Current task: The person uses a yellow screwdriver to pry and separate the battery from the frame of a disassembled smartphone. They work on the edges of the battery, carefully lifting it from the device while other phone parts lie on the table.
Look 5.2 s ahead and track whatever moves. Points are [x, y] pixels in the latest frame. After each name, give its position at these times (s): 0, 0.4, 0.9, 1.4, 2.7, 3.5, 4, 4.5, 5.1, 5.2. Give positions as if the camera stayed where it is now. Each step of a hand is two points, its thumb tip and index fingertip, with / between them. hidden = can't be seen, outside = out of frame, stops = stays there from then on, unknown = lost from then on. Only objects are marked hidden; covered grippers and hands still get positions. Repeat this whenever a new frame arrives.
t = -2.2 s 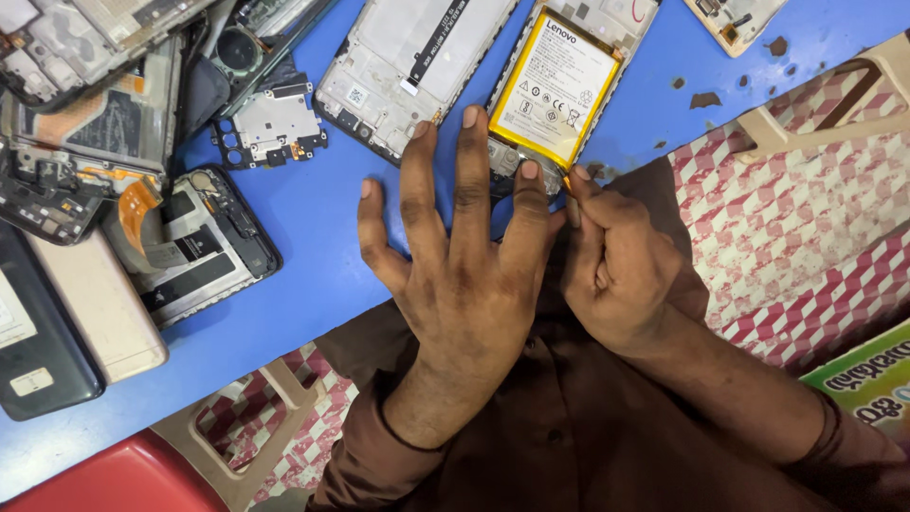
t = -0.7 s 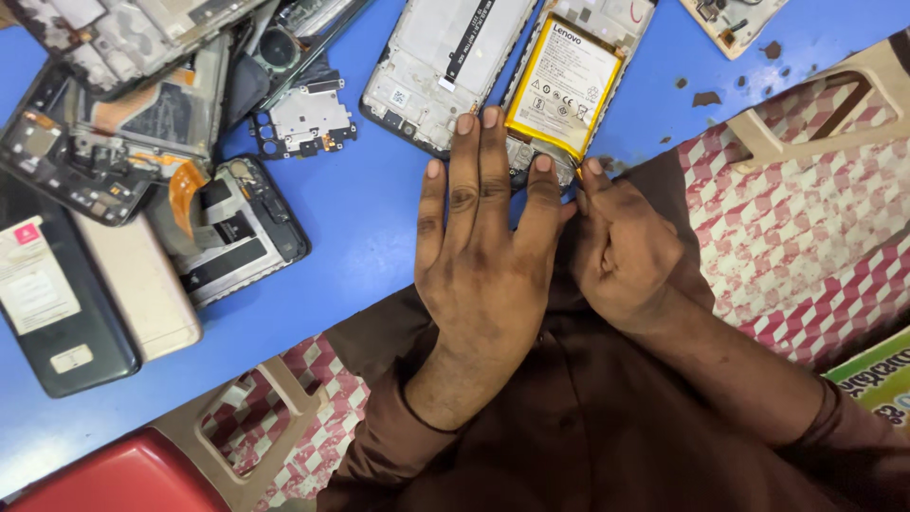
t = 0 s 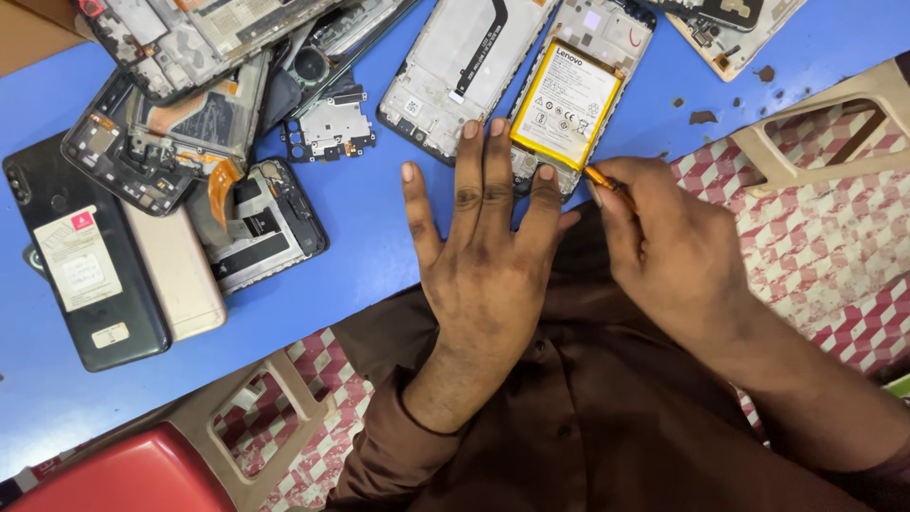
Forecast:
yellow screwdriver: [603, 181] [602, 176] [588, 172] [588, 176] [618, 158] [610, 152] [604, 180] [627, 148] [620, 156] [613, 161]
left hand: [573, 211]/[540, 171] [570, 213]/[543, 172] [571, 208]/[543, 167] [568, 207]/[539, 165] [571, 212]/[541, 166] [575, 221]/[555, 153] [578, 199]/[524, 181] [555, 181]/[516, 183] [554, 187]/[481, 107] [554, 187]/[483, 103]
right hand: [599, 192]/[612, 172] [595, 184]/[610, 166] [599, 183]/[599, 170] [600, 187]/[599, 170] [625, 168]/[626, 149] [611, 167]/[622, 146] [602, 193]/[604, 160] [634, 163]/[633, 134] [623, 171]/[625, 144] [617, 179]/[618, 150]

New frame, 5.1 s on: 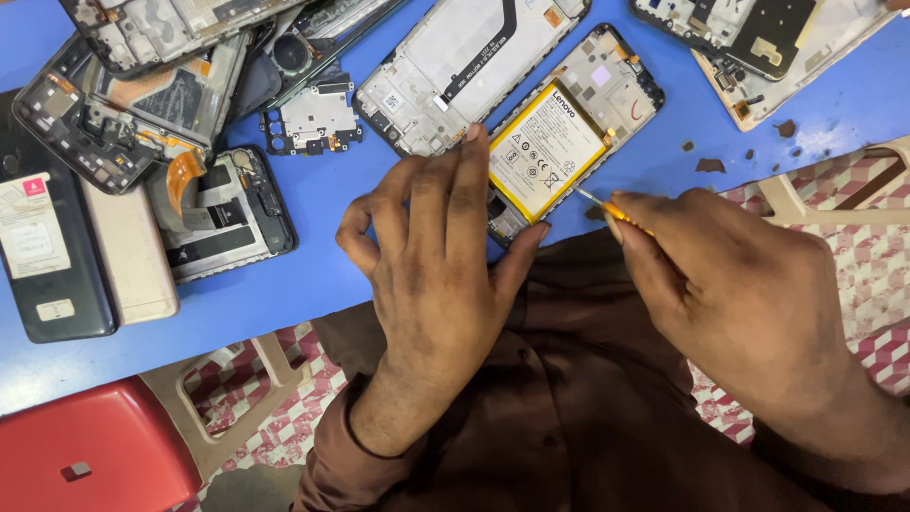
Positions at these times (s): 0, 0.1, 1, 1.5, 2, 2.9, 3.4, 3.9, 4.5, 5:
yellow screwdriver: [614, 212] [607, 214] [588, 207] [585, 199] [579, 198] [584, 207] [587, 227] [608, 251] [599, 246] [589, 233]
phone frame with yellow-edged Lenovo battery: [563, 138] [563, 136] [564, 132] [565, 131] [561, 141] [566, 143] [566, 165] [562, 154] [568, 147] [577, 149]
left hand: [542, 226]/[471, 134] [542, 226]/[474, 130] [544, 237]/[492, 118] [542, 234]/[487, 117] [545, 236]/[490, 122] [547, 235]/[484, 130] [548, 247]/[487, 143] [545, 237]/[481, 140] [548, 234]/[486, 138] [546, 242]/[506, 134]
right hand: [615, 228]/[622, 200] [609, 233]/[614, 203] [590, 217]/[601, 204] [592, 208]/[605, 204] [583, 202]/[592, 189] [593, 228]/[597, 187] [590, 246]/[595, 212] [614, 276]/[620, 248] [606, 265]/[612, 244] [585, 234]/[603, 220]

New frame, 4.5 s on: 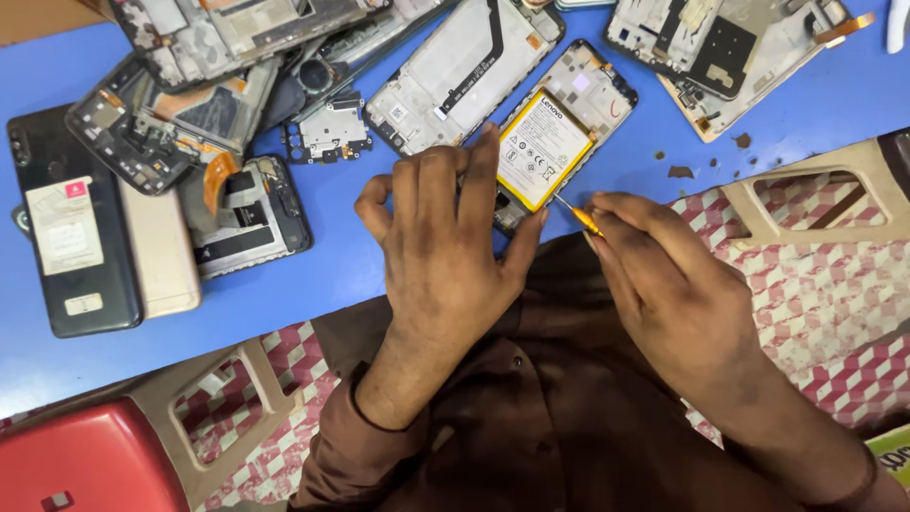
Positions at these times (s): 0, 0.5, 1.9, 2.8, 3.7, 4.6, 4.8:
yellow screwdriver: [586, 220] [577, 214] [561, 221] [558, 220] [557, 220] [580, 216] [581, 213]
phone frame with yellow-edged Lenovo battery: [555, 138] [562, 141] [562, 146] [559, 145] [560, 150] stops
left hand: [541, 217]/[486, 131] [540, 226]/[502, 128] [547, 238]/[485, 126] [540, 231]/[474, 125] [538, 236]/[478, 130] stops
right hand: [593, 238]/[596, 217] [573, 217]/[588, 201] [573, 230]/[552, 263] [579, 225]/[556, 266] [570, 230]/[545, 265] [599, 227]/[581, 265] [600, 223]/[583, 259]

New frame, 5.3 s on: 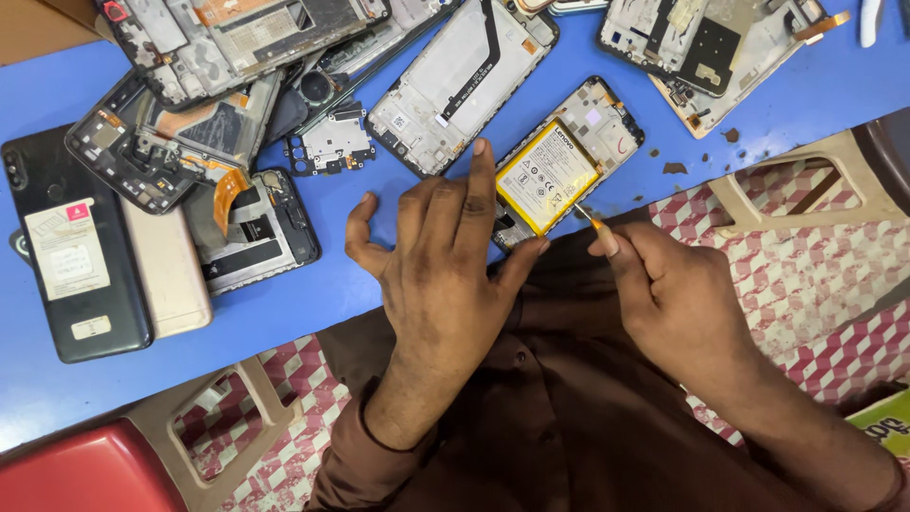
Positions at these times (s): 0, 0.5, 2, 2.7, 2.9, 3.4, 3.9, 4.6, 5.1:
yellow screwdriver: [596, 223] [586, 215] [616, 209] [602, 201] [594, 200] [586, 204] [607, 234] [595, 244] [590, 235]
phone frame with yellow-edged Lenovo battery: [559, 165] [554, 160] [562, 163] [554, 158] [552, 158] [553, 154] [559, 179] [561, 194] [555, 187]
left hand: [544, 244]/[479, 148] [539, 239]/[476, 147] [537, 244]/[480, 145] [532, 240]/[474, 146] [537, 239]/[477, 144] [535, 238]/[474, 148] [527, 254]/[482, 153] [519, 274]/[492, 163] [521, 271]/[491, 167]
right hand: [611, 243]/[605, 249] [587, 225]/[599, 235] [623, 225]/[654, 262] [608, 224]/[673, 246] [599, 216]/[657, 240] [592, 213]/[599, 250] [616, 253]/[664, 288] [611, 257]/[630, 283] [598, 246]/[621, 272]

